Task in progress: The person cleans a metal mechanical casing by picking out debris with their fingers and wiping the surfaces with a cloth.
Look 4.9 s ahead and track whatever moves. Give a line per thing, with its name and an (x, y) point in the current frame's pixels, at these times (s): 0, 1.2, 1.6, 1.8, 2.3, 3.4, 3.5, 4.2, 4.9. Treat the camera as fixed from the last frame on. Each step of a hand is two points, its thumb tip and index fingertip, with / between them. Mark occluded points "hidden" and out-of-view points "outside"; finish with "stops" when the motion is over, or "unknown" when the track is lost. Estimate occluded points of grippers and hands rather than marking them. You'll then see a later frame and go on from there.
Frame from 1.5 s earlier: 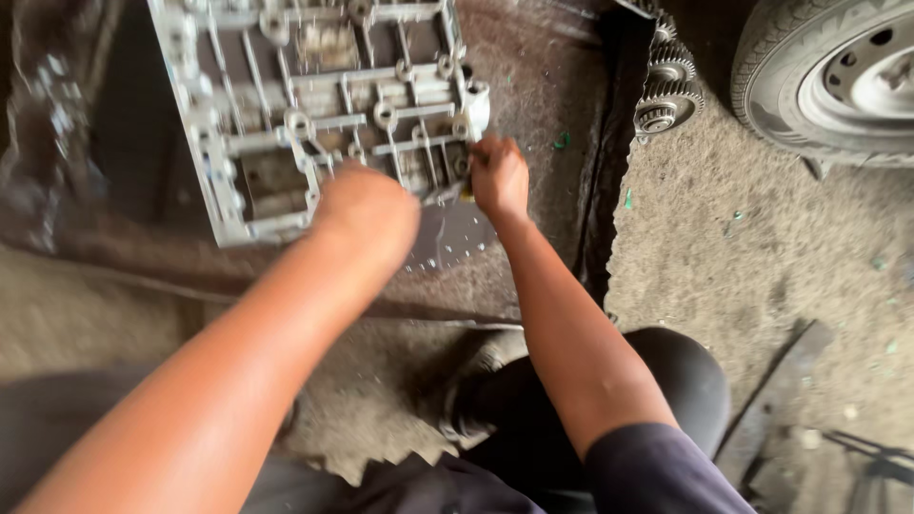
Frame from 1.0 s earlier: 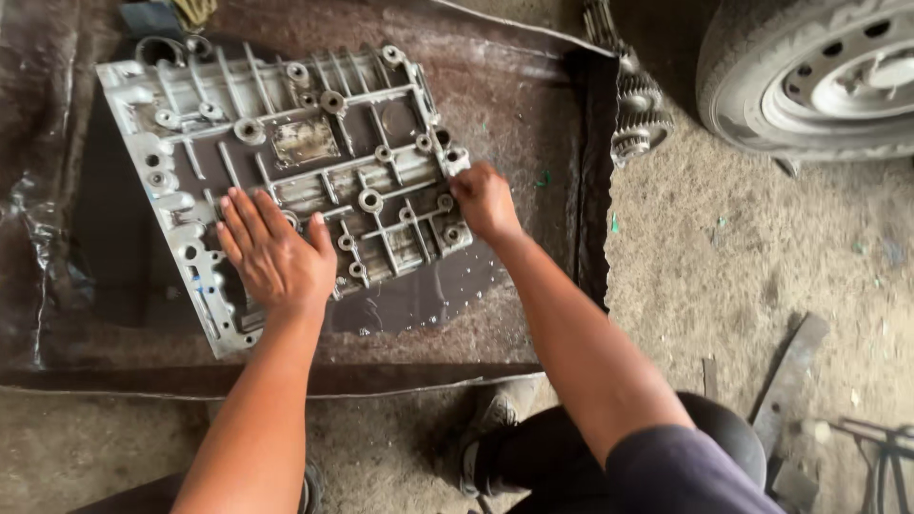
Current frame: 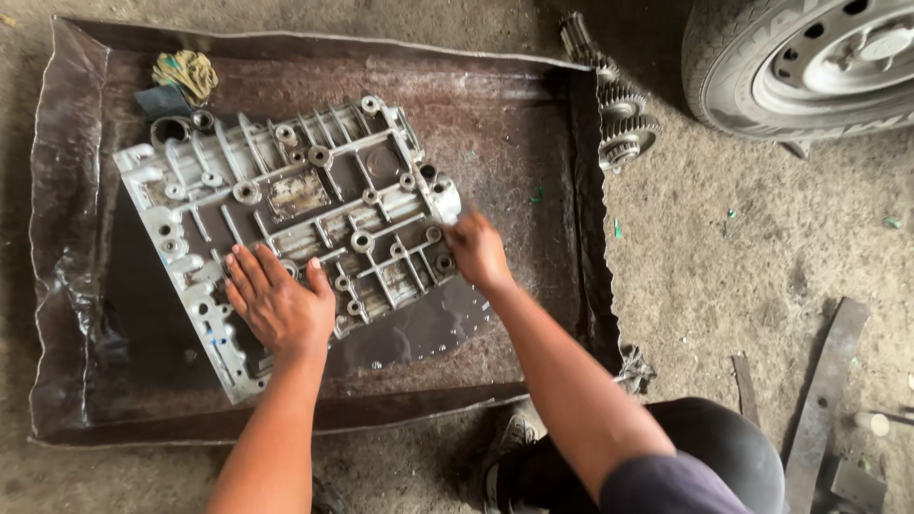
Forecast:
right hand: (448, 234)/(453, 233) (448, 230)/(442, 220) (425, 189)/(429, 178) (443, 214)/(441, 201) (433, 191)/(427, 178) (441, 187)/(434, 177) (439, 175)/(430, 167) (413, 142)/(409, 132) (426, 170)/(418, 164)

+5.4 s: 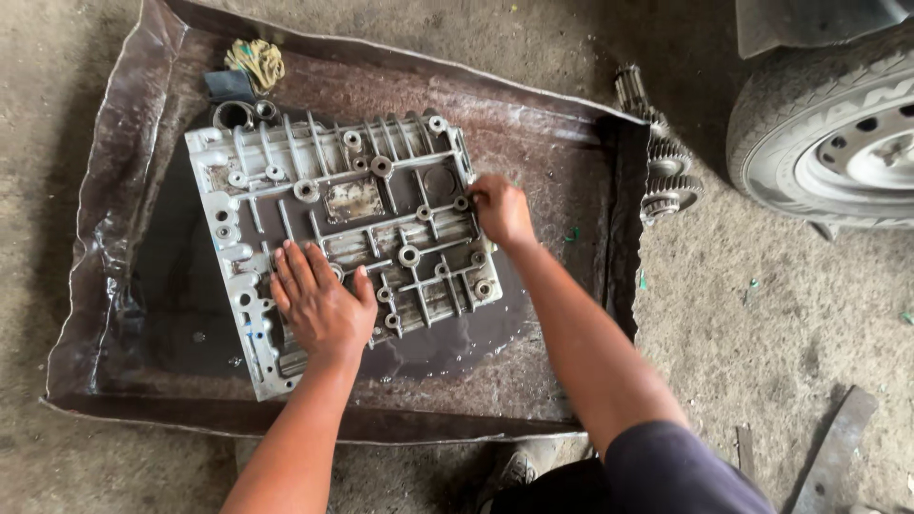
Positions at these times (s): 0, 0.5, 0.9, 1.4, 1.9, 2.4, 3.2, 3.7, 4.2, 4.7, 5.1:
right hand: (480, 195)/(472, 187) (475, 190)/(475, 179) (478, 201)/(478, 192) (480, 200)/(480, 194) (484, 210)/(485, 204) (489, 223)/(492, 219) (492, 219)/(489, 213) (486, 212)/(483, 207) (494, 231)/(490, 227) (510, 277)/(507, 274) (463, 381)/(455, 374)

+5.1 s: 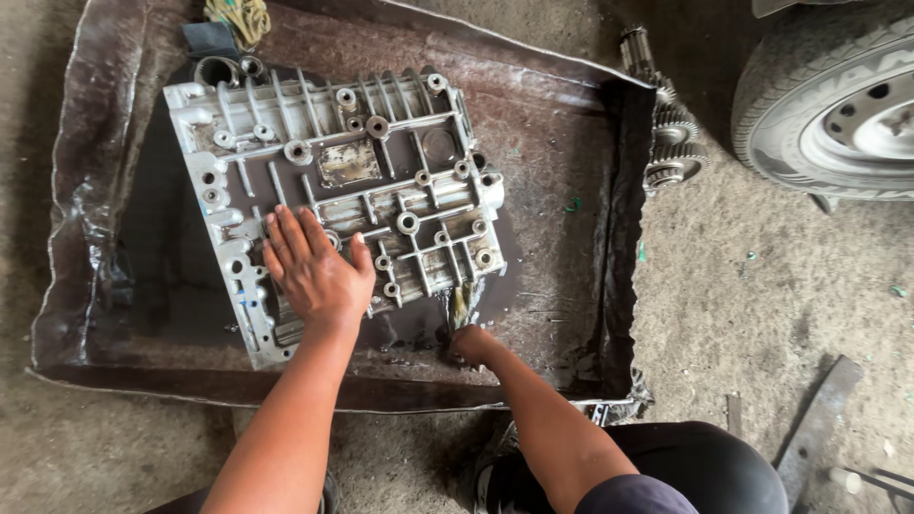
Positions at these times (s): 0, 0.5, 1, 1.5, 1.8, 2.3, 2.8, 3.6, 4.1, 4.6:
dirty olive-green cloth: (460, 304) (454, 307) (448, 311) (532, 245) (453, 184) (448, 171) (432, 146) (448, 147) stops
right hand: (461, 351)/(452, 345) (455, 310)/(454, 305) (445, 336)/(450, 322) (535, 246)/(535, 235) (441, 203)/(454, 188) (442, 175)/(447, 160) (437, 141)/(431, 134) (447, 146)/(446, 140) (443, 145)/(449, 143) (443, 142)/(453, 140)

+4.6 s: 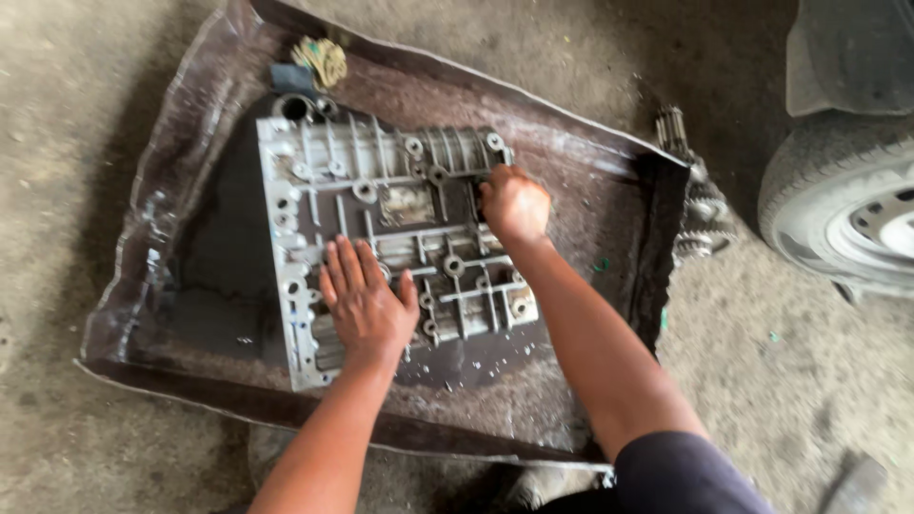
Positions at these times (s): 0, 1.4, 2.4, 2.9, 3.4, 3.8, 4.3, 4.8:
right hand: (486, 187)/(496, 186) (490, 180)/(490, 177) (484, 177)/(485, 183) (496, 179)/(494, 184) (481, 192)/(475, 188) (481, 189)/(482, 188) (475, 188)/(476, 184) (488, 197)/(490, 195)

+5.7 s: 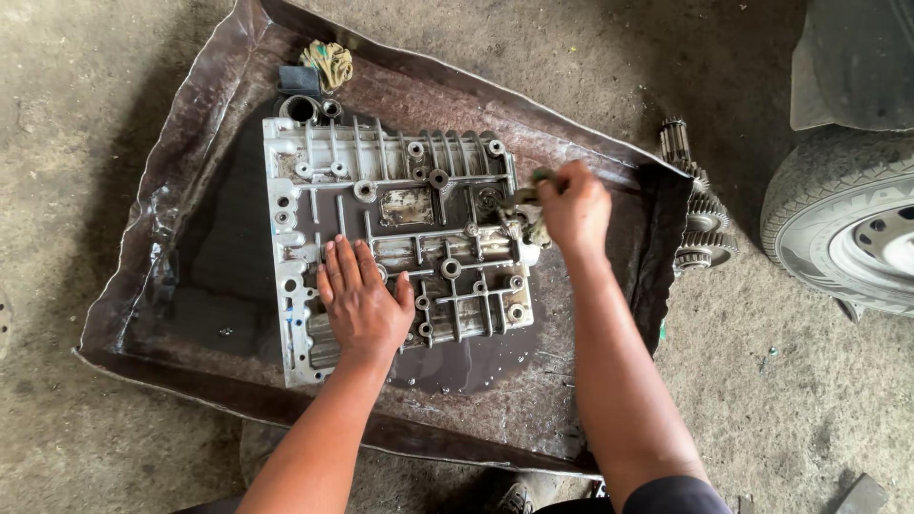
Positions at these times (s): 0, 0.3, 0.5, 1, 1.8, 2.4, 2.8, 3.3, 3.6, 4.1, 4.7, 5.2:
dirty olive-green cloth: (526, 208) (493, 207) (497, 204) (490, 203) (495, 207) (501, 196) (498, 194) (504, 199) (501, 204) (497, 204) (508, 206) (502, 200)
right hand: (544, 185)/(552, 187) (500, 202)/(506, 198) (497, 184)/(501, 181) (497, 185)/(500, 182) (503, 192)/(513, 191) (490, 204)/(497, 189) (485, 208)/(498, 197) (479, 196)/(497, 186) (481, 202)/(496, 196) (475, 202)/(500, 195) (461, 202)/(497, 190) (467, 203)/(496, 191)

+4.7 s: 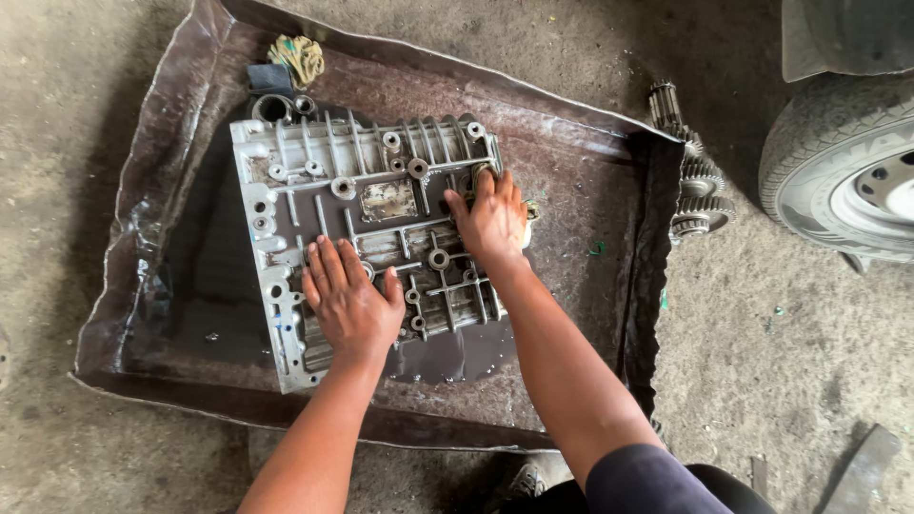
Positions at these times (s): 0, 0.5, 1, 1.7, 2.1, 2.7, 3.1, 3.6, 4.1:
dirty olive-green cloth: (500, 193) (493, 187) (492, 193) (483, 182) (483, 181) (480, 188) (486, 192) (491, 193) (502, 200)
left hand: (388, 271)/(338, 243) (387, 271)/(339, 243) (385, 273)/(336, 245) (386, 273)/(336, 243) (386, 272)/(337, 243) (391, 275)/(341, 245) (324, 243)/(269, 221) (299, 233)/(265, 254) (301, 233)/(268, 256)
right hand: (450, 193)/(488, 177) (457, 194)/(487, 178) (467, 199)/(462, 175) (468, 190)/(476, 168) (473, 187)/(476, 170) (468, 199)/(469, 180) (478, 205)/(474, 184) (487, 197)/(487, 187) (461, 185)/(473, 181)

